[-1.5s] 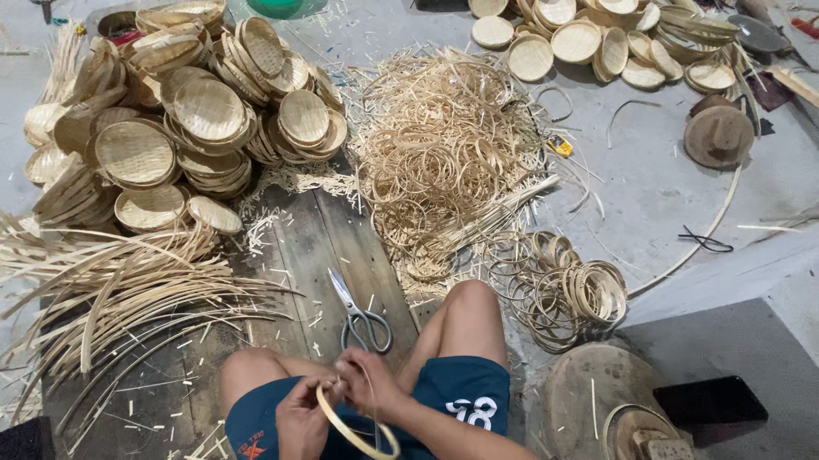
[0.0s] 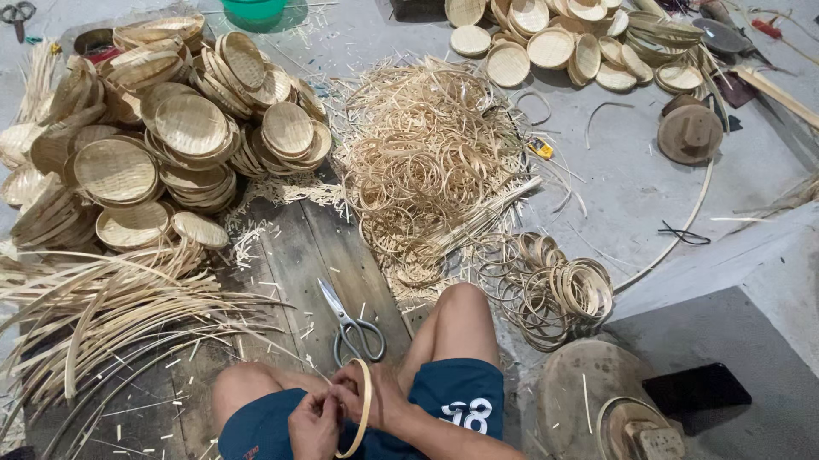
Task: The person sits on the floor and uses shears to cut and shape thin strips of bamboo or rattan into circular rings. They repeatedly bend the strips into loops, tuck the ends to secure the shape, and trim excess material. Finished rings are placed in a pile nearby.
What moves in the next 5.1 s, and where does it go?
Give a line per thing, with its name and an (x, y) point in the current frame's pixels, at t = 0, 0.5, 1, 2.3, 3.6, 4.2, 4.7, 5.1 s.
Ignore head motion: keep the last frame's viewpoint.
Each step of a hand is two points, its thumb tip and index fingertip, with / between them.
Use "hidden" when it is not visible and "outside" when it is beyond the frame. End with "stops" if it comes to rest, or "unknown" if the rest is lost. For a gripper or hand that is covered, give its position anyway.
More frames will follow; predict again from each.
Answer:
gray-handled metal scissors: (346, 322) (346, 322) (346, 322) (346, 322) (346, 322) (346, 322) (342, 338) (348, 357)
bamboo strip ring: (352, 408) (306, 418) (320, 426) (339, 436) (287, 427) (221, 430) (243, 457) (197, 415)
thin bamboo binding strip: (288, 354) (274, 358) (199, 401) (227, 441) (269, 453) (273, 392) (349, 426) (199, 399)
left hand: (334, 393)/(336, 395) (331, 402)/(336, 401) (318, 397)/(335, 392) (325, 407)/(317, 426) (267, 440)/(264, 439) (192, 443)/(207, 441) (200, 444)/(216, 440) (175, 431)/(186, 412)
right hand: (335, 390)/(338, 381) (338, 394)/(336, 398) (335, 394)/(334, 384) (332, 421)/(338, 410) outside (364, 345)/(354, 336) (358, 370)/(365, 338) (356, 400)/(360, 383)

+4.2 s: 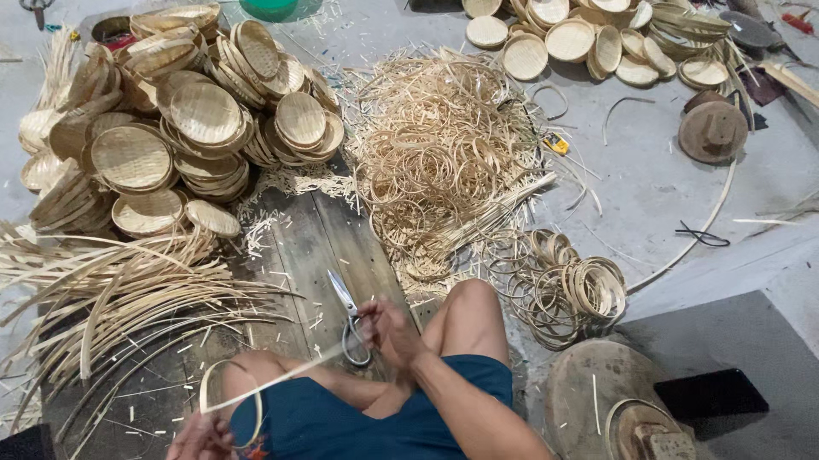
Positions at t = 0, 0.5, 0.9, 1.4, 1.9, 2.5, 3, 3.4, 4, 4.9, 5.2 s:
gray-handled metal scissors: (352, 313) (352, 321) (358, 340) (333, 404) (335, 406) (344, 410) (350, 348) stops
bamboo strip ring: (232, 404) (253, 431) (209, 390) (254, 375) (263, 375) (276, 379) (292, 408) (319, 409) (313, 394) (319, 416) (306, 405)
thin bamboo binding strip: (288, 374) (361, 410) (222, 378) (315, 324) (322, 324) (282, 310) stops
left hand: (204, 415)/(219, 414) (212, 416)/(227, 414) (188, 403)/(199, 385) (254, 395)/(256, 387) (263, 394)/(266, 385) (261, 396)/(264, 388) (232, 411)/(242, 408) (271, 394)/(281, 406) (259, 389)/(267, 415) (289, 383)/(282, 409) (274, 381)/(273, 403)
right hand: (375, 330)/(365, 320) (365, 353)/(374, 322) (363, 382)/(367, 366) (350, 432)/(364, 404) (355, 433)/(368, 409) (360, 432)/(373, 414) (374, 354)/(381, 355) (342, 352)/(345, 378) (345, 347)/(355, 381) (337, 360)/(355, 376) (348, 349)/(330, 355)

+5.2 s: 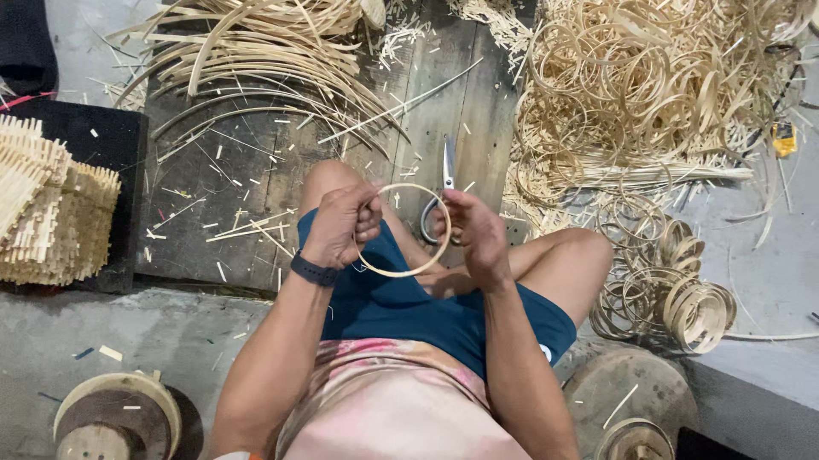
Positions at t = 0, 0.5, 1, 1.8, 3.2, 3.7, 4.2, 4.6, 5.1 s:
bamboo strip ring: (402, 230) (408, 234) (403, 213) (407, 186) (416, 200) hidden hidden hidden hidden
thin bamboo binding strip: (404, 106) (404, 106) (404, 106) (404, 106) (404, 106) (404, 106) (404, 106) (405, 99) (389, 158)
left hand: (379, 186)/(369, 207) (379, 188)/(371, 213) (354, 175)/(351, 201) (353, 158)/(364, 180) (360, 177)/(363, 210) (375, 208)/(381, 205) (312, 171)/(314, 170) (326, 143)/(329, 149) (302, 130)/(303, 132)
right hand: (472, 207)/(448, 198) (451, 223)/(434, 222) (476, 228)/(464, 236) (437, 226)/(437, 226) (402, 272)/(397, 263) (534, 195)/(526, 191) (451, 224)/(452, 216) (375, 172)/(364, 152) (401, 189)/(405, 187)

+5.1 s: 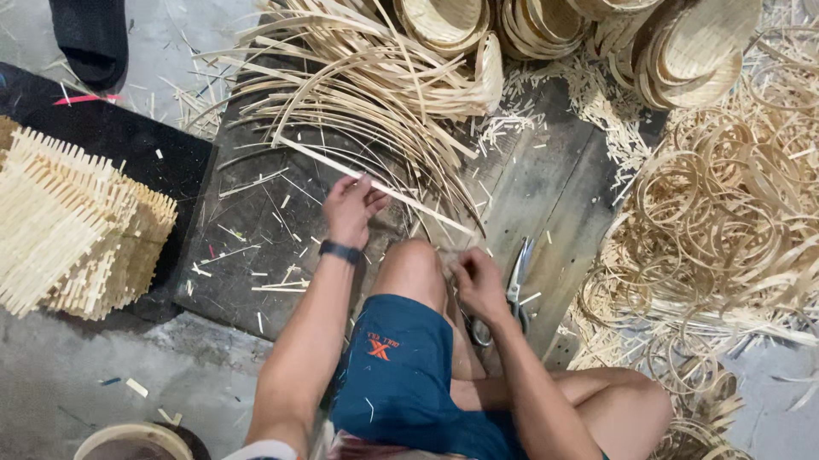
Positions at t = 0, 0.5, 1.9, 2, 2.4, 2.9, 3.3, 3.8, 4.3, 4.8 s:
thin bamboo binding strip: (458, 250) (545, 314) hidden hidden outside outside outside (615, 439) (502, 450) outside
flat pale bamboo strip: (377, 187) (379, 250) (493, 270) (517, 284) (435, 248) (476, 341) (491, 330) (402, 353) (402, 346) (403, 372)
left hand: (365, 179)/(365, 179) (368, 249)/(369, 245) (476, 288)/(482, 270) (494, 301)/(499, 293) (431, 268)/(437, 251) (484, 354)/(507, 349) (360, 292)/(361, 283) (272, 269)/(297, 263) (363, 297)/(352, 309) (388, 334)/(390, 333)
right hand: (452, 264)/(456, 263) (511, 290)/(496, 290) (474, 394)/(487, 362) (486, 413)/(491, 393) (604, 372)/(602, 357) (649, 372)/(651, 342) (670, 377)/(702, 366) (560, 340)/(522, 333) (448, 297)/(451, 294) (450, 371)/(432, 371)

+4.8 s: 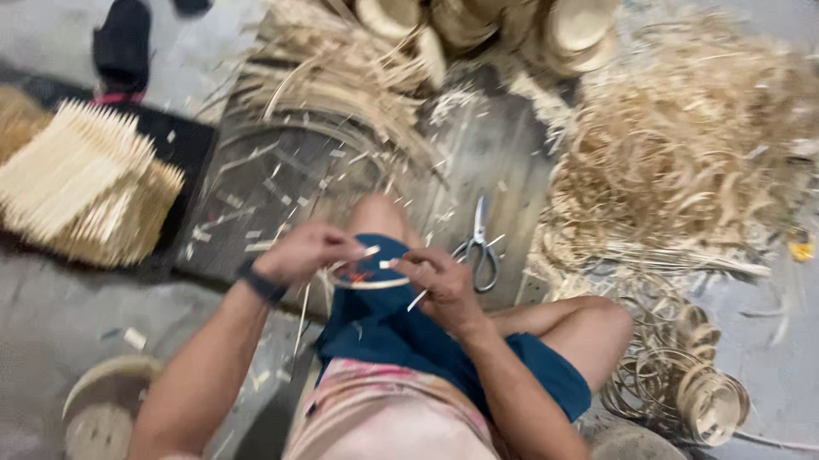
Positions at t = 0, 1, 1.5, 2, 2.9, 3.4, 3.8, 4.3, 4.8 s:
thin bamboo binding strip: (417, 300) (426, 293) (431, 289) (450, 273) (430, 239) (434, 243) (442, 246) (434, 236) (417, 173)
flat pale bamboo strip: (375, 284) (384, 281) (393, 282) (412, 274) (426, 212) (441, 216) (454, 222) (459, 233) (437, 201)
left hand: (360, 253)/(363, 262) (388, 269)/(384, 275) (392, 278)/(389, 289) (390, 262)/(396, 274) (405, 244)/(415, 247) (418, 243)/(423, 242) (429, 246)/(437, 243) (434, 250)/(440, 259) (439, 229)/(435, 231)
right hand: (415, 278)/(395, 262) (398, 275)/(398, 262) (398, 282)/(399, 270) (437, 259)/(450, 251) (430, 247)/(429, 242) (442, 250)/(440, 244) (451, 251)/(449, 246) (441, 230)/(437, 225) (449, 241)/(447, 242)

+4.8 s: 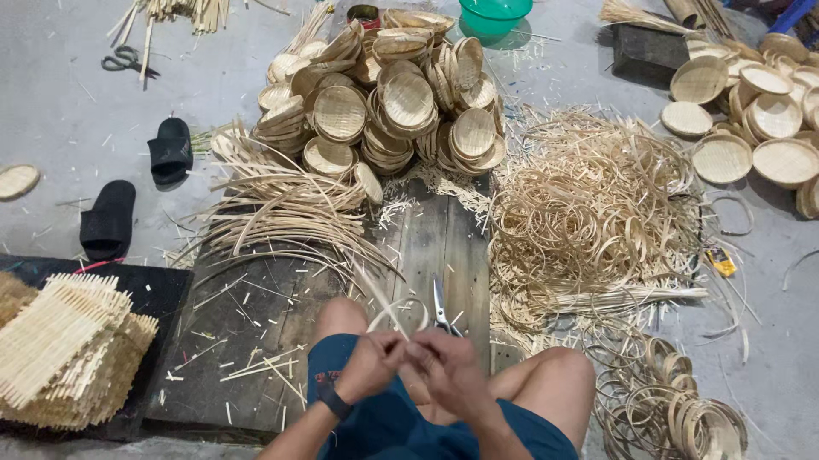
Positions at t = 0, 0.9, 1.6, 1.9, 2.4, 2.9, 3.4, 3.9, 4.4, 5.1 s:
thin bamboo binding strip: (379, 299) (347, 281) (419, 346) (429, 359) (447, 384) (395, 405) (375, 415) (425, 405) (383, 295) hidden
flat pale bamboo strip: (399, 319) (409, 331) (448, 348) (411, 326) (475, 392) (417, 322) (390, 339) (413, 417) (413, 379) (399, 379)
left hand: (408, 345)/(407, 349) (410, 362)/(418, 357) (422, 363)/(430, 366) (415, 354)/(419, 352) (450, 396)/(453, 400) (407, 350)/(411, 343) (387, 319)/(390, 321) (401, 361)/(406, 360) (401, 346)/(401, 351) (404, 360)/(403, 362)
right hand: (413, 351)/(412, 353) (415, 360)/(415, 350) (422, 331)/(410, 340) (423, 360)/(420, 353) (424, 341)/(422, 353) (412, 368)/(409, 362) (420, 357)/(425, 331) (419, 346)/(417, 344) (417, 348)/(415, 335) (424, 354)/(424, 349)

